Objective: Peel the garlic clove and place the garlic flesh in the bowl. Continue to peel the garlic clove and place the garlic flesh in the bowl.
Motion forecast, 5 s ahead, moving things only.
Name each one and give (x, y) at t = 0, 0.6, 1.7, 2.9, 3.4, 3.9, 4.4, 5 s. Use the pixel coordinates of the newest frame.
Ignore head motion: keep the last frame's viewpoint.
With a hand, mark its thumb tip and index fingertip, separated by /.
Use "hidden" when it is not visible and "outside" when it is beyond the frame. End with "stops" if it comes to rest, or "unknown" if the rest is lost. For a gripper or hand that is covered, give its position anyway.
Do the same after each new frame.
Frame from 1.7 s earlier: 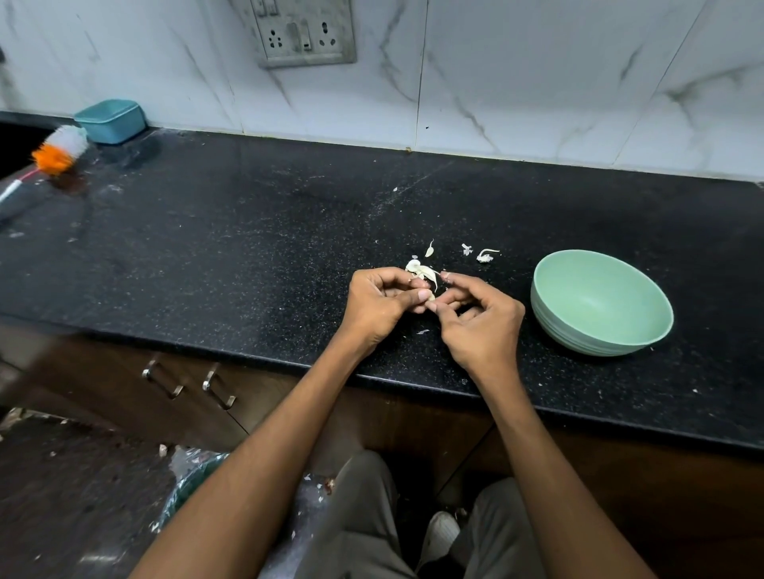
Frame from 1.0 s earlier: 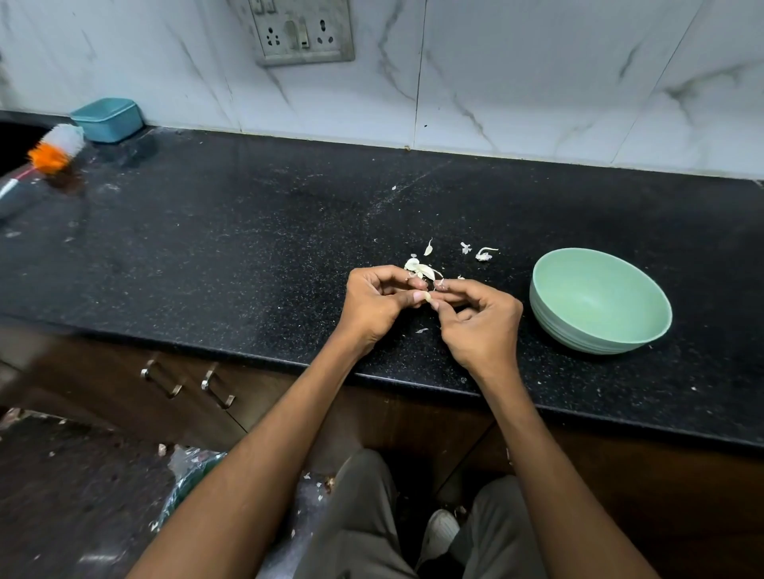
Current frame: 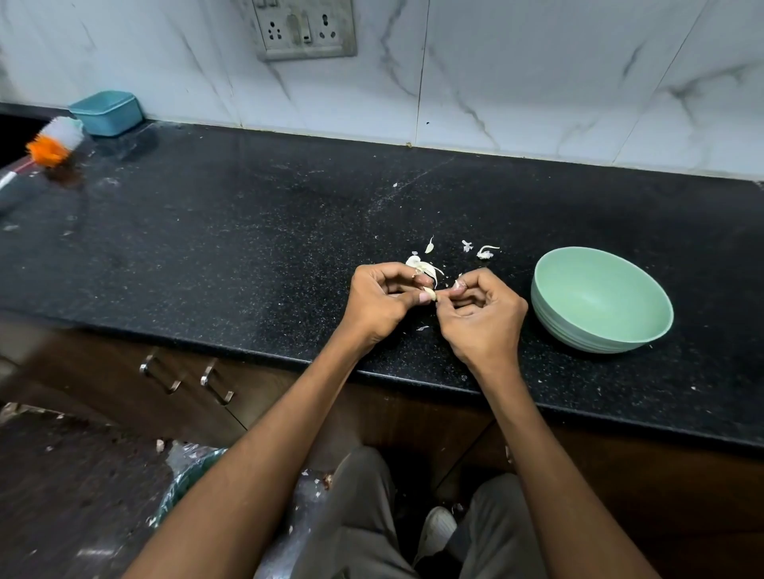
small garlic clove: (430, 293) (427, 291) (426, 292) hidden (578, 303) stops
left hand: (426, 299)/(425, 285) (424, 300)/(424, 284) (420, 290)/(421, 283) (520, 296)/(533, 277) (432, 242)/(488, 277) (393, 213)/(431, 234) (389, 283)/(389, 260) (396, 286)/(396, 263)
right hand: (441, 293)/(455, 294) (451, 291)/(457, 280) (437, 298)/(436, 299) (601, 293)/(606, 261) (453, 291)/(471, 255) (438, 271)/(459, 253) (431, 279)/(441, 261) (445, 271)/(441, 264)

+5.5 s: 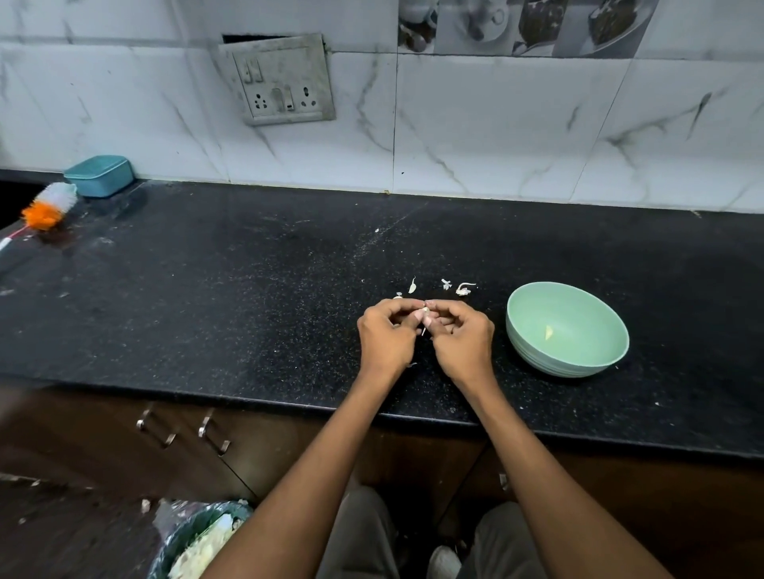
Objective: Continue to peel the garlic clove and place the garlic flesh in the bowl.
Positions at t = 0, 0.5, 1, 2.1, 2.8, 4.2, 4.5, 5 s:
left hand: (417, 313)/(422, 307) (418, 322)/(419, 316) (416, 326)/(417, 321) (396, 320)/(398, 316) (420, 326)/(424, 319) (410, 332)/(424, 331) (410, 335)/(427, 332) (410, 324)/(420, 316)
right hand: (427, 320)/(426, 307) (422, 326)/(423, 316) (421, 330)/(420, 319) (433, 321)/(436, 311) (429, 320)/(431, 314) (425, 336)/(422, 336) (426, 337)/(422, 337) (440, 323)/(427, 327)

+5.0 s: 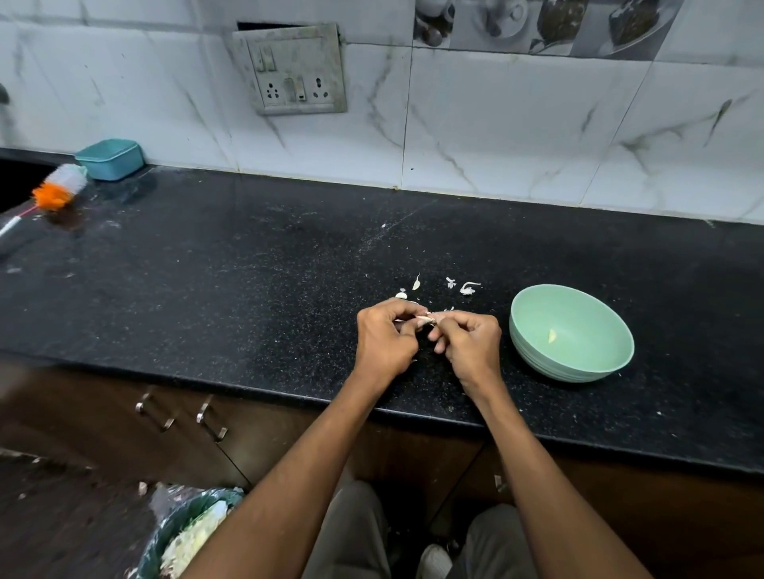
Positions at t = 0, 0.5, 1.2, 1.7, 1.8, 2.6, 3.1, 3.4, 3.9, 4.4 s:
small garlic clove: (426, 319) (426, 319) (424, 322) (423, 324) (424, 324) (426, 318) (427, 321) (425, 316) (412, 310) (406, 310)
left hand: (411, 321)/(422, 313) (415, 320)/(420, 318) (411, 323)/(417, 314) (413, 326)/(420, 316) (415, 326)/(421, 317) (417, 321)/(424, 312) (418, 321)/(426, 314) (407, 309)/(419, 309) (403, 306)/(417, 308) (395, 306)/(407, 307)
right hand: (441, 321)/(428, 324) (435, 318)/(426, 319) (430, 320)/(423, 327) (433, 324)/(424, 328) (433, 324)/(425, 328) (437, 321)/(428, 326) (434, 322)/(426, 323) (439, 319)/(431, 321) (453, 310)/(455, 337) (458, 310)/(451, 322)

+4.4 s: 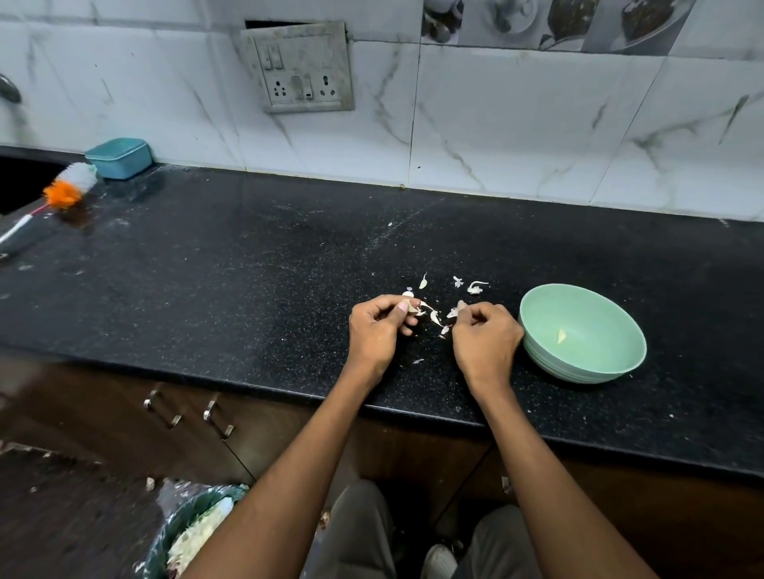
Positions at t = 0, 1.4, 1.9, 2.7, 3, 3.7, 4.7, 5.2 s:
small garlic clove: (413, 309) (414, 312) (415, 313) (420, 310) (425, 313) (431, 319) (434, 317) (420, 317)
left hand: (402, 305)/(413, 306) (403, 308)/(414, 308) (403, 308)/(415, 308) (413, 304)/(420, 307) (419, 309)/(423, 307) (421, 323)/(426, 314) (419, 316)/(430, 312) (414, 309)/(421, 294)
right hand: (465, 309)/(459, 321) (469, 321)/(450, 298) (455, 330)/(433, 317) (453, 305)/(449, 323) (434, 315)/(427, 306) (433, 319)/(427, 323) (439, 320)/(436, 325) (432, 319)/(428, 316)

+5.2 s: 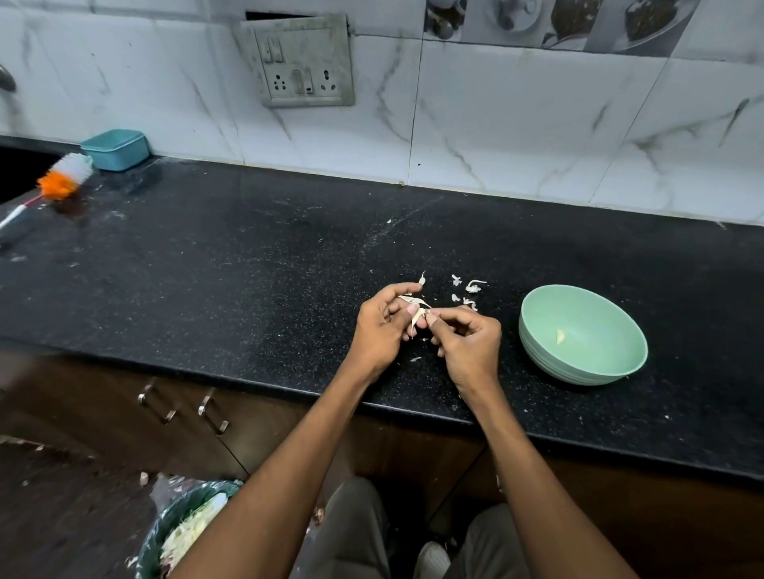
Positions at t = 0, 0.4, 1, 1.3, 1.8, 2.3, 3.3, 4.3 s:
left hand: (412, 307)/(419, 292) (418, 310)/(422, 302) (423, 320)/(422, 312) (419, 322)/(418, 317) (419, 316)/(419, 313) (418, 323)/(419, 323) (426, 319)/(427, 319) (409, 307)/(411, 308)
right hand: (430, 317)/(426, 314) (430, 317)/(428, 317) (434, 318)/(429, 321) (433, 321)/(429, 322) (432, 318)/(426, 320) (433, 323)/(428, 323) (432, 322)/(428, 319) (443, 319)/(444, 312)

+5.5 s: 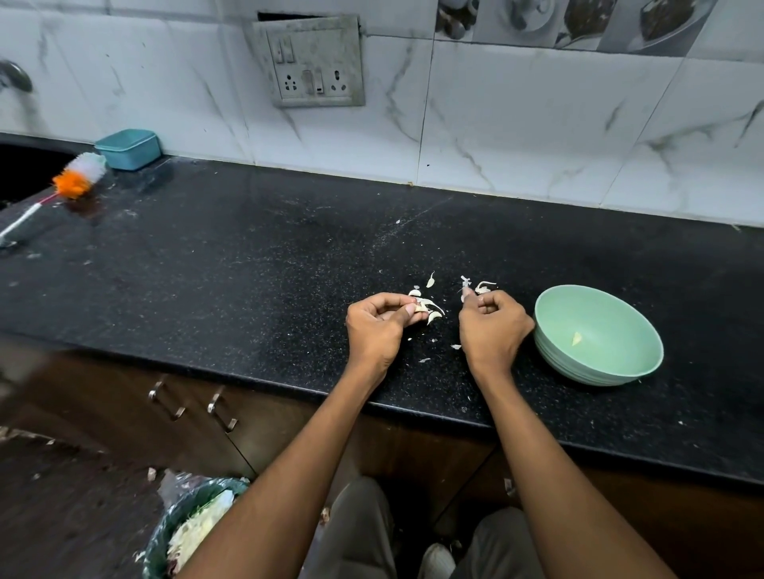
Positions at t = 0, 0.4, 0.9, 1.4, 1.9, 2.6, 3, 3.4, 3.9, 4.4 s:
small garlic clove: (420, 308) (421, 309) (421, 309) (425, 308) (420, 314) (416, 315) (425, 312) (422, 309) (421, 306) (435, 322)
left hand: (411, 308)/(413, 304) (412, 309)/(413, 305) (413, 310)/(414, 308) (415, 308)/(419, 302) (409, 307)/(416, 305) (414, 305)/(419, 306) (425, 317)/(426, 304) (411, 310)/(425, 303) (414, 309)/(424, 307) (439, 333)/(436, 317)
right hand: (470, 291)/(471, 311) (470, 307)/(466, 298) (476, 314)/(476, 299) (431, 315)/(427, 308) (431, 321)/(422, 312) (430, 329)/(414, 324) (434, 320)/(426, 311) (443, 316)/(434, 312) (452, 313)/(443, 310) (446, 309)/(441, 308)

